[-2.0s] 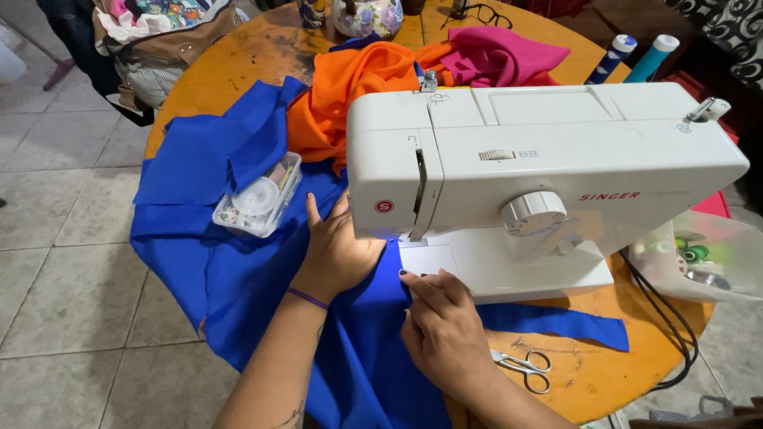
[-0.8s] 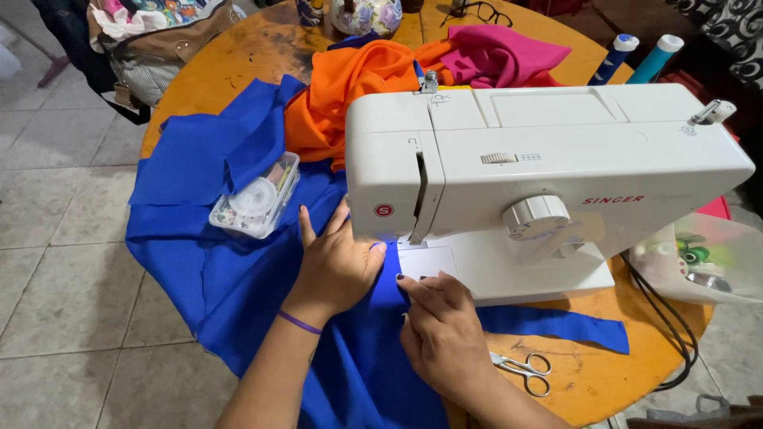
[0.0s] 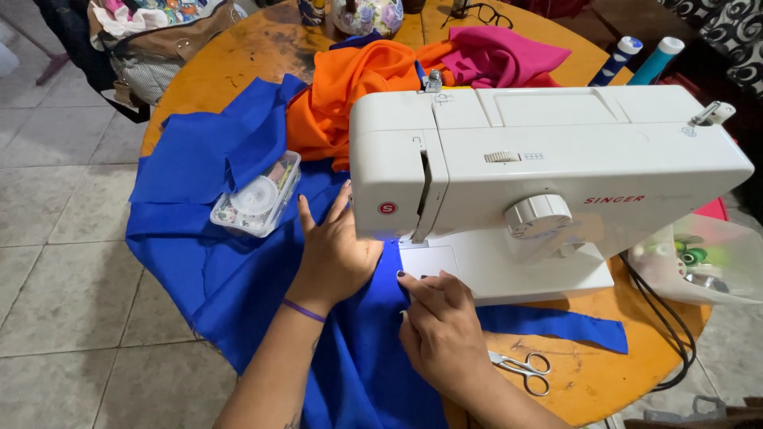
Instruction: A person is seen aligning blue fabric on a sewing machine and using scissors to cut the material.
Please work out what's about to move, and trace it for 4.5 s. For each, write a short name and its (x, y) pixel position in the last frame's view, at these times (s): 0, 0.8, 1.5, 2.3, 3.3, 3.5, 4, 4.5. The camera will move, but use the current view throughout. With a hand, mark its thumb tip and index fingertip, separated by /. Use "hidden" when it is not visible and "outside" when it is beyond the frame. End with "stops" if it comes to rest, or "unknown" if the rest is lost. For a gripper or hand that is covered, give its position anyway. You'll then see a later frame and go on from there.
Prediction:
left hand: (366, 242)/(382, 207) (376, 241)/(366, 262) (371, 236)/(381, 220) (389, 299)/(390, 261) (404, 289)/(397, 268) (397, 280)/(397, 284) (362, 297)/(359, 277) (408, 297)/(416, 300)
right hand: (406, 312)/(410, 315) (407, 309)/(410, 316) (408, 309)/(409, 311) (413, 316)/(422, 327) (423, 315)/(428, 327) (424, 313)/(432, 328) (427, 313)/(429, 314) (436, 313)/(434, 317)

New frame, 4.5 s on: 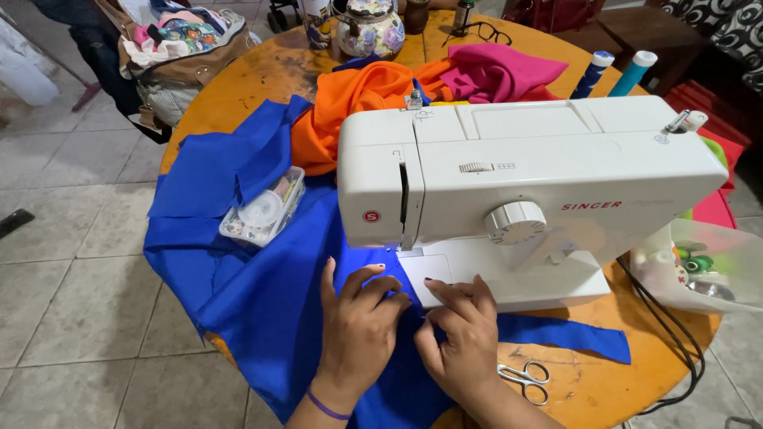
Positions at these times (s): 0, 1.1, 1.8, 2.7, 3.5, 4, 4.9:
large blue fabric: (284, 276) (292, 281) (295, 279) (302, 275) (299, 270) (293, 279) (289, 275)
silver metal scissors: (509, 374) (508, 380) (520, 379) (484, 345) (504, 352) (477, 344) (458, 299)
left hand: (401, 304)/(408, 306) (413, 301)/(408, 304) (405, 296)/(417, 296) (404, 298)/(419, 297) (342, 310)/(353, 303) (396, 326)/(377, 302) (378, 295)/(374, 293)
right hand: (429, 320)/(427, 324) (541, 395)/(525, 385) (543, 406)/(540, 379) (511, 378)/(513, 350) (518, 383)/(528, 362) (486, 379)/(504, 350) (480, 316)/(477, 303)

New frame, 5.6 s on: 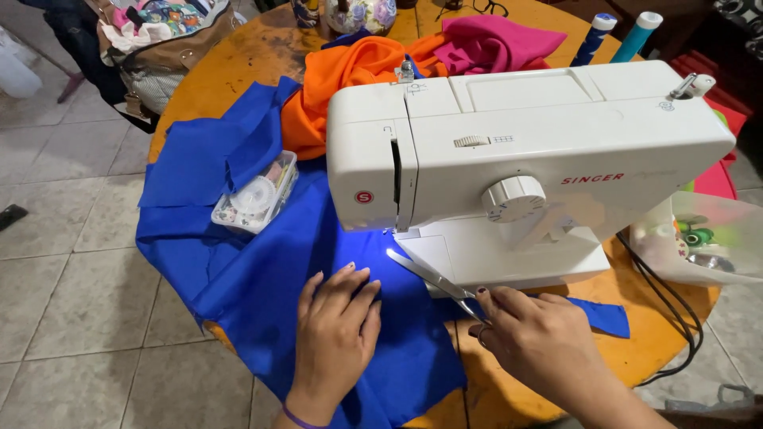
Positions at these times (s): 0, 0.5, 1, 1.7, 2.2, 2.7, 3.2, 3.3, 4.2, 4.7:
silver metal scissors: (452, 290) (454, 284) (460, 288) (522, 334) stops
left hand: (375, 302)/(380, 286) (367, 303)/(374, 292) (367, 305)/(372, 290) (300, 371)/(284, 332) (354, 359)/(343, 321) (388, 306)/(390, 283) (392, 265)/(381, 245) (392, 266)/(385, 238) (402, 271)/(395, 229) (401, 268)/(393, 229)
right hand: (473, 320)/(477, 300) (476, 311)/(480, 290) (488, 310)/(486, 296) (559, 363)/(567, 370) (443, 336)/(447, 306) (424, 360)/(441, 372) (425, 360)/(438, 374) (420, 361)/(433, 373) (405, 359)/(416, 367) (403, 355)/(417, 367)

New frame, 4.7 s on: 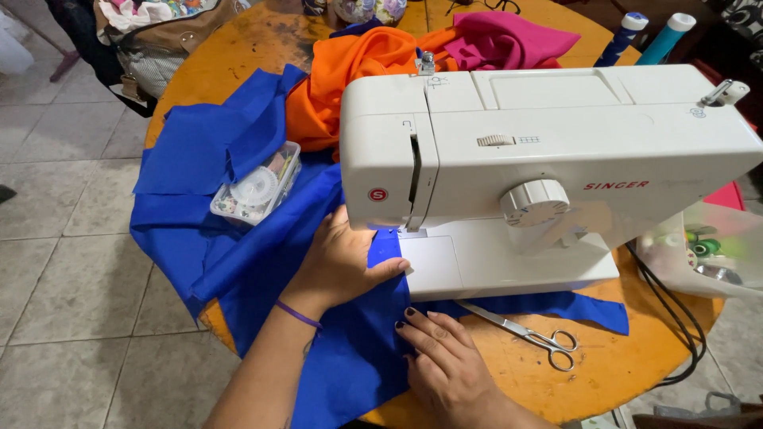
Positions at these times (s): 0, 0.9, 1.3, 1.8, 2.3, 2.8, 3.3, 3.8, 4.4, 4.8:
large blue fabric: (272, 248) (268, 243) (266, 239) (266, 237) stops
left hand: (405, 267)/(397, 226) (403, 255)/(392, 209) (402, 250)/(388, 202) (400, 258)/(382, 195) (374, 237)/(362, 252) (368, 232)/(368, 230) (373, 229)/(389, 202) (384, 239)/(376, 254) (369, 230)/(368, 237) (369, 226)/(367, 232)
right hand: (405, 356)/(419, 369) (404, 344)/(415, 353) (404, 332)/(417, 342) (402, 325)/(419, 336) (402, 323)/(419, 333) (403, 319)/(421, 334) (401, 317)/(417, 329) (403, 316)/(418, 329) stops

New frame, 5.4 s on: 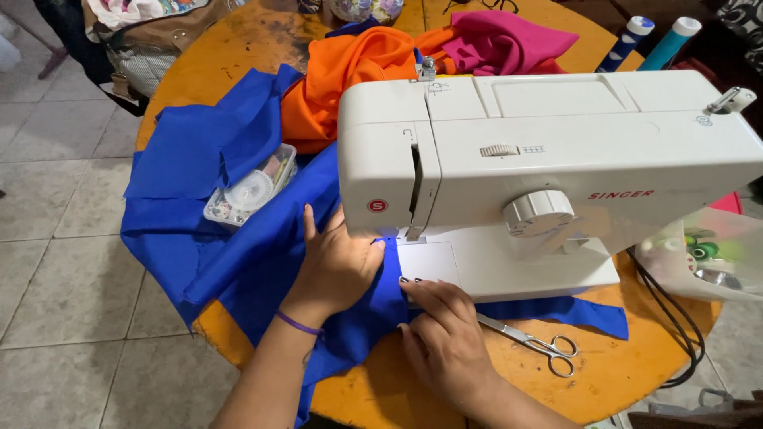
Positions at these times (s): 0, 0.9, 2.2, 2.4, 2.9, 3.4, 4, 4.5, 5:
left hand: (380, 245)/(374, 254) (370, 236)/(382, 219) (367, 240)/(370, 240) (366, 240)/(376, 230) (373, 227)/(384, 218) (385, 304)/(397, 274) (372, 306)/(390, 294) (381, 303)/(389, 288) (385, 308)/(383, 284)
right hand: (403, 321)/(417, 334) (403, 319)/(416, 332) (403, 311)/(410, 318) (403, 308)/(409, 314) (402, 300)/(407, 309) (403, 293)/(413, 303) (402, 286)/(412, 299) (408, 279)/(412, 290) (408, 287)/(406, 288)

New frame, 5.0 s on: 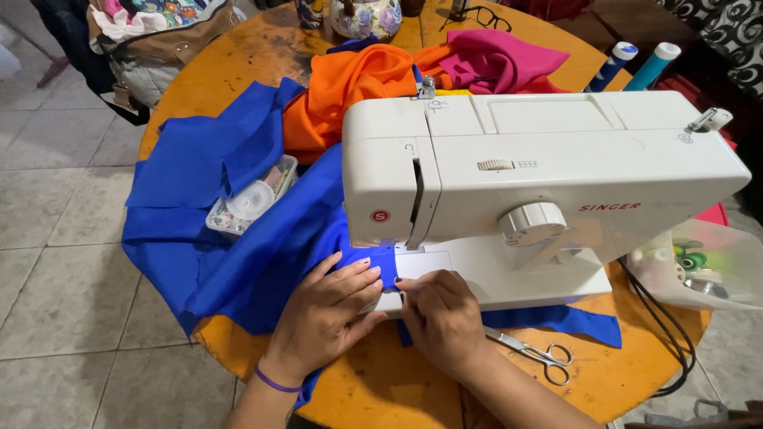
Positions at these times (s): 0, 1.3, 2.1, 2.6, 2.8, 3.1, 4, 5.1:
left hand: (384, 314)/(382, 290) (385, 314)/(378, 271) (385, 313)/(375, 260) (384, 318)/(370, 255) (387, 317)/(370, 255) (387, 317)/(371, 252) (387, 315)/(377, 253) (389, 313)/(377, 251)
right hand: (406, 293)/(405, 293) (383, 305)/(402, 291) (384, 302)/(401, 286) (512, 293)/(538, 282) (542, 286)/(573, 258) (544, 283)/(556, 264) (541, 284)/(571, 256) (431, 221)/(436, 245)

